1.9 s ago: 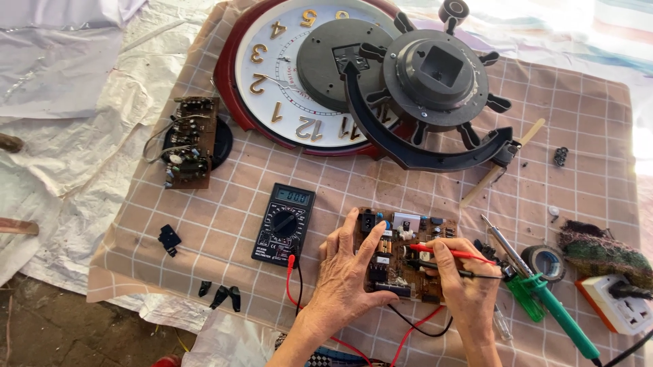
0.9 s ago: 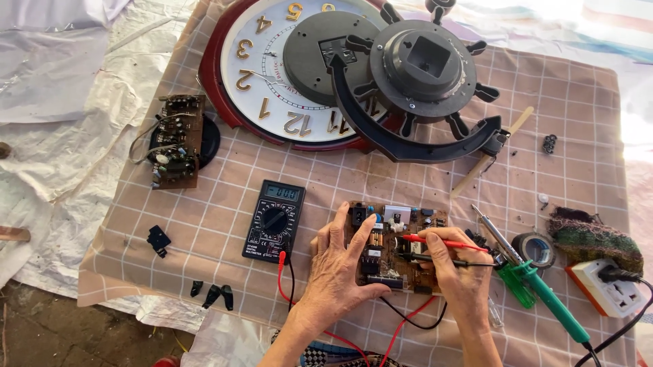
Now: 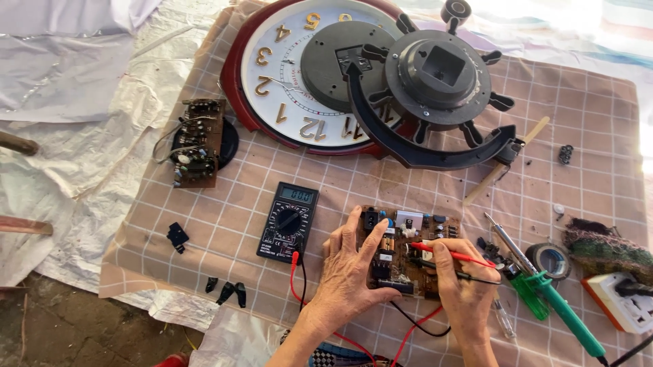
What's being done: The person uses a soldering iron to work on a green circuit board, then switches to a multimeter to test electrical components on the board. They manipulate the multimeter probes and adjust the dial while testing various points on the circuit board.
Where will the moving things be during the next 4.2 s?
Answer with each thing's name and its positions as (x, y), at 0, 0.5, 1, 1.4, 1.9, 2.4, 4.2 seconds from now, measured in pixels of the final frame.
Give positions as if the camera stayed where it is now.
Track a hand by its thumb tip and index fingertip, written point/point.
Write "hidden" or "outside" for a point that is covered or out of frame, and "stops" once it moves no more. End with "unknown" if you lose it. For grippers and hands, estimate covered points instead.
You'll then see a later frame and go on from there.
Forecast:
red and black multimeter probes: (456, 265) (459, 268) (461, 270) (462, 271) (525, 285) (514, 363) outside
black digital multimeter: (289, 222) (289, 224) (290, 223) (289, 222) (280, 214) (274, 208) (274, 208)
left hand: (399, 299)/(386, 222) (307, 226)/(290, 220) (297, 216)/(281, 228) (290, 214)/(282, 227) (284, 201)/(274, 215) outside/(484, 304) (420, 357)/(419, 362)
right hand: (438, 243)/(427, 248) (441, 245)/(430, 249) (441, 248)/(431, 250) (444, 249)/(433, 252) (525, 266)/(509, 266) (548, 330)/(520, 346) outside

